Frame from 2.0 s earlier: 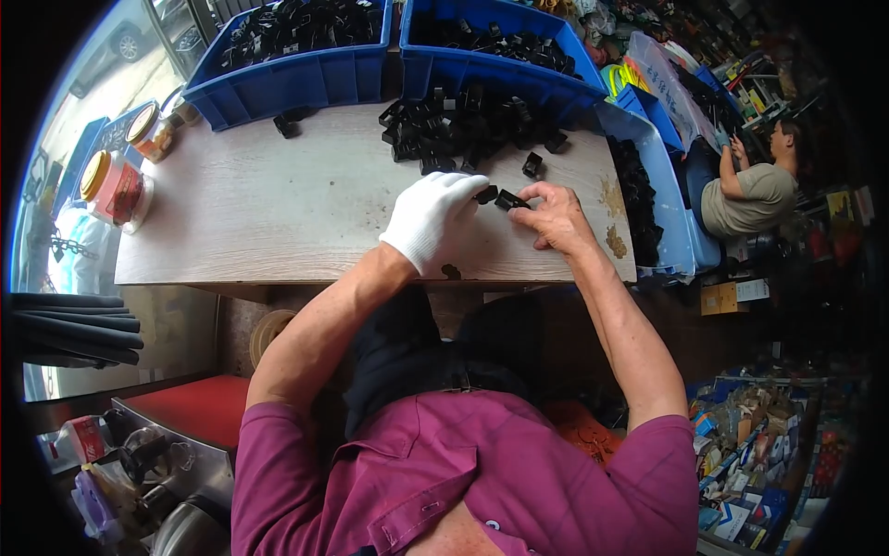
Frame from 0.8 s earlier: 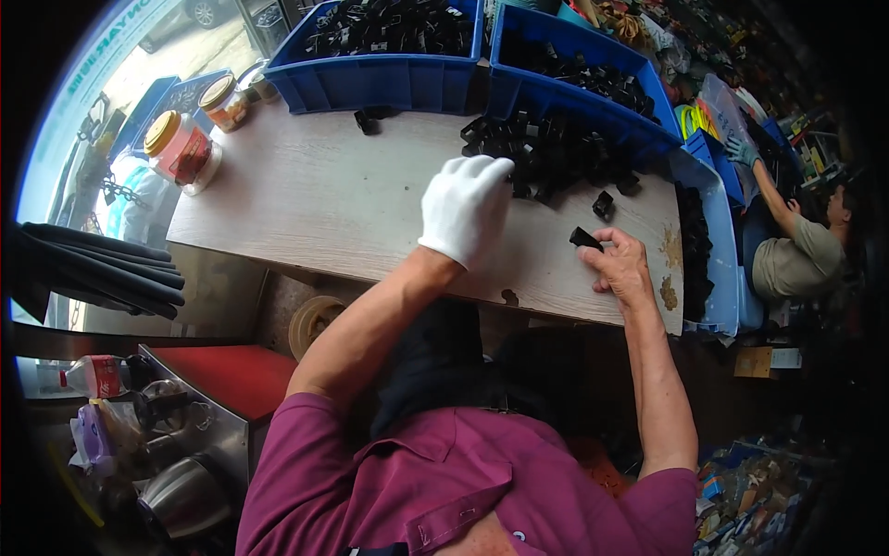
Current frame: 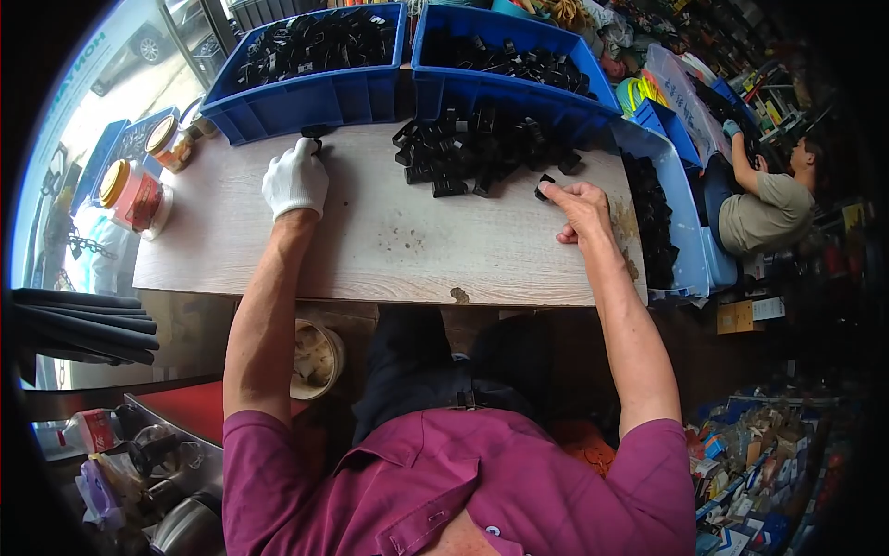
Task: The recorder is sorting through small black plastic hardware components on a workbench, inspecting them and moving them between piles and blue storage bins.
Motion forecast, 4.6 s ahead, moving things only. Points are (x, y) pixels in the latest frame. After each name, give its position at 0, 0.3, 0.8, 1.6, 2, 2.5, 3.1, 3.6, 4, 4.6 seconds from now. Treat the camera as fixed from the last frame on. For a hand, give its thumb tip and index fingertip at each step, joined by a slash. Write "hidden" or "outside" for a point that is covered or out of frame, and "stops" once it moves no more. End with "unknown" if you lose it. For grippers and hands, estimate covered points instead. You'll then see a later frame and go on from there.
black plastic clip: (545, 186) (551, 184) (515, 224) (526, 229) (521, 228) (523, 231) (519, 234) (567, 208) hidden hidden
black plastic clip: (314, 145) (357, 175) (498, 219) (517, 229) (512, 228) (518, 230) (511, 235) (562, 205) hidden hidden
black plastic clip: (320, 131) (320, 131) (320, 131) (320, 131) (320, 131) (320, 131) (320, 131) (333, 141) (341, 148) (364, 153)
left hand: (312, 153)/(313, 147) (346, 183)/(352, 171) (477, 219)/(494, 201) (503, 230)/(522, 221) (501, 226)/(519, 218) (500, 232)/(519, 224) (492, 246)/(509, 227) (316, 130)/(313, 119) (337, 147)/(335, 140) (355, 159)/(359, 146)
right hand: (545, 184)/(561, 197) (539, 191)/(549, 193) (502, 236)/(506, 225) (513, 239)/(514, 229) (507, 240)/(510, 229) (509, 243)/(512, 230) (512, 245)/(509, 229) (565, 210)/(574, 210) (619, 182)/(631, 173) (568, 173)/(574, 173)

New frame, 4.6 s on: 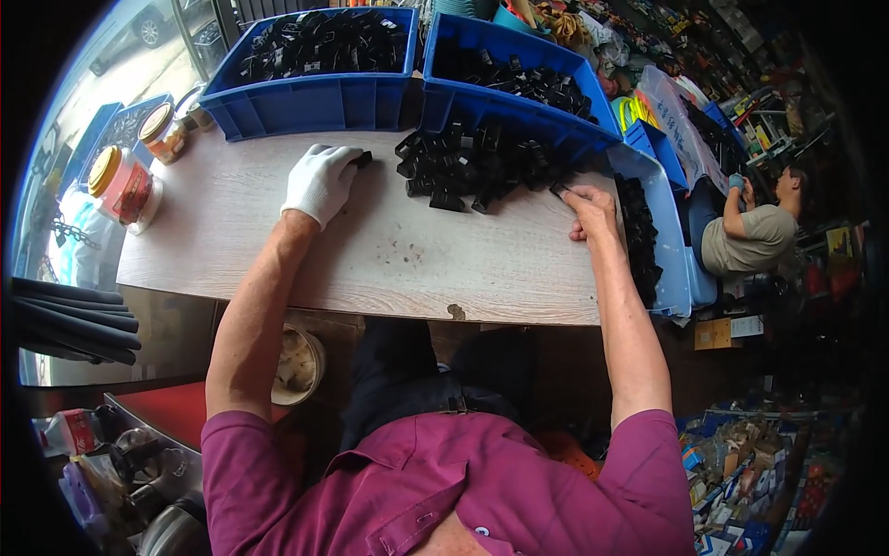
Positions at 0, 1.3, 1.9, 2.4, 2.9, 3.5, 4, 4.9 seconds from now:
black plastic clip: (363, 160) hidden (507, 239) hidden hidden hidden hidden hidden
black plastic clip: (561, 190) hidden (528, 249) hidden hidden hidden hidden hidden
left hand: (353, 166)/(358, 152) (495, 252)/(509, 242) (485, 255)/(500, 240) (477, 248)/(487, 236) (479, 232)/(481, 228) (469, 221)/(473, 202) (334, 72)/(310, 34) (328, 43)/(319, 26)
right hand: (562, 192)/(567, 192) (510, 258)/(508, 245) (517, 256)/(521, 245) (611, 225)/(609, 228) (590, 233)/(592, 234) (593, 232)/(594, 234) (487, 217)/(489, 217) (376, 199)/(371, 200)

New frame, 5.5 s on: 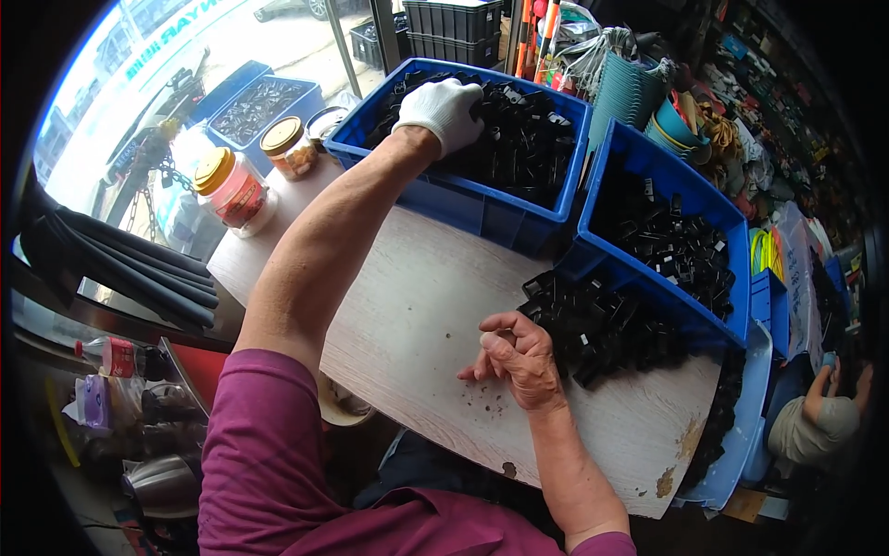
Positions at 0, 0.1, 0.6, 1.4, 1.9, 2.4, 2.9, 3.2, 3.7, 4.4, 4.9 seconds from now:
handful of black plastic clips: (476, 108) (474, 104) (454, 66) (446, 246) (452, 258) (435, 259) stops
handful of black plastic clips: hidden hidden hidden hidden hidden hidden hidden hidden hidden (447, 104) (377, 126)
left hand: (477, 115)/(474, 98) (475, 111)/(471, 94) (460, 75)/(448, 62) (441, 239)/(445, 215) (450, 244)/(453, 226) (481, 291)/(491, 270) (419, 202)/(431, 188) (450, 149)/(431, 100) (441, 132)/(447, 102) (448, 112)/(446, 96) (402, 125)/(389, 105)

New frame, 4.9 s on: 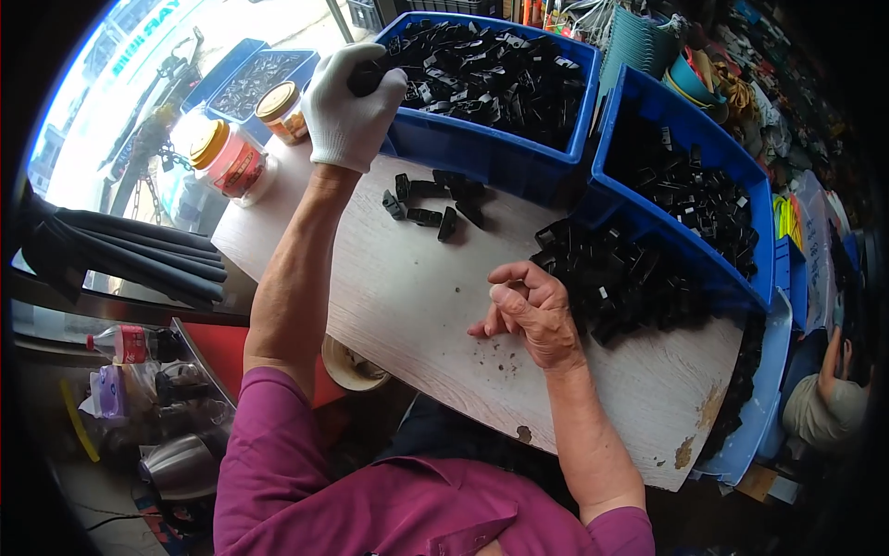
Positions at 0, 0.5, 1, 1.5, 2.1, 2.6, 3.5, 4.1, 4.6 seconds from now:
handful of black plastic clips: (367, 78) (402, 172) (387, 187) (387, 187) (387, 187) (387, 187) (387, 187) hidden hidden
handful of black plastic clips: hidden hidden hidden hidden hidden (506, 67) (430, 34) (415, 174) hidden
left hand: (393, 75)/(378, 56) (417, 167)/(405, 146) (347, 140)/(353, 131) (345, 152)/(348, 128) (536, 104)/(520, 51) (510, 78)/(504, 52) (446, 35)/(442, 14) (422, 172)/(417, 146) (419, 147)/(425, 128)

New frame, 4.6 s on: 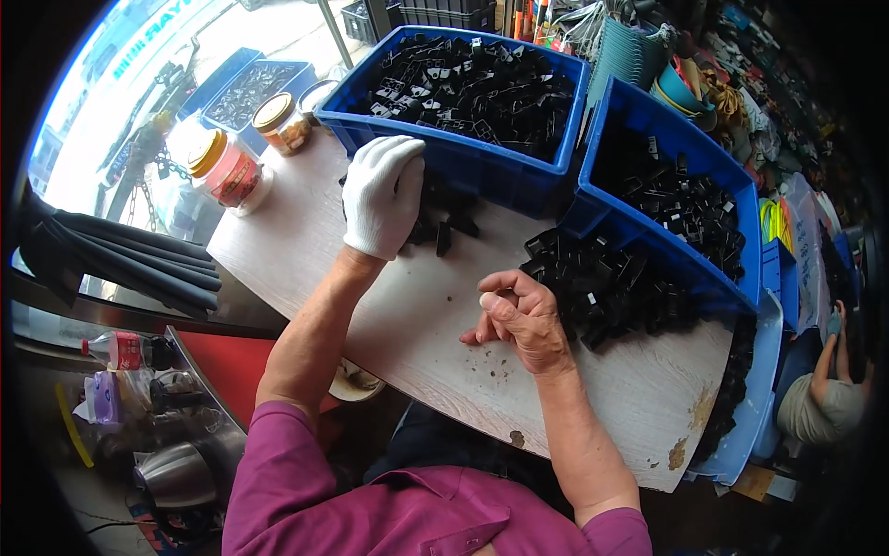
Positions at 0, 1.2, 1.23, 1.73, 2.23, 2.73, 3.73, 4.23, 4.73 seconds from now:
handful of black plastic clips: hidden (509, 108) (508, 108) (499, 90) (488, 72) (413, 64) (376, 192) (376, 192) hidden
left hand: (414, 159)/(420, 141) (500, 126)/(503, 99) (501, 125)/(504, 99) (500, 115)/(503, 99) (500, 85)/(490, 72) (434, 67)/(420, 56) (404, 178)/(395, 156) (390, 227)/(356, 184) (405, 173)/(387, 136)

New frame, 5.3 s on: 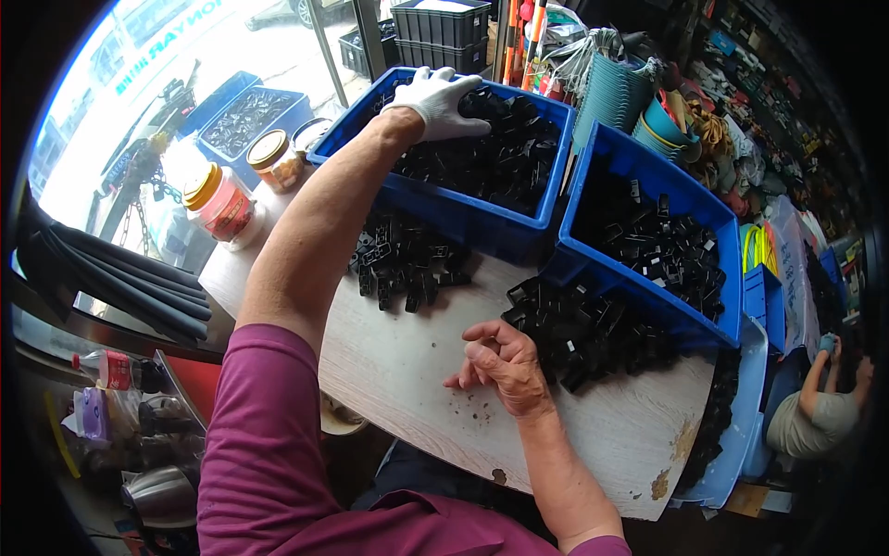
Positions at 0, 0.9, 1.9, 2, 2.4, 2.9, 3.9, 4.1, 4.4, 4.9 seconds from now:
handful of black plastic clips: hidden hidden (452, 97) (446, 90) (400, 96) (357, 224) (377, 245) (377, 245) hidden hidden
left hand: (482, 132)/(475, 78) (458, 136)/(472, 117) (464, 103)/(462, 94) (457, 97)/(456, 87) (416, 96)/(416, 81) (373, 209)/(372, 189) (376, 187)/(368, 163) (412, 162)/(397, 121) (425, 163)/(425, 124) (421, 148)/(437, 133)

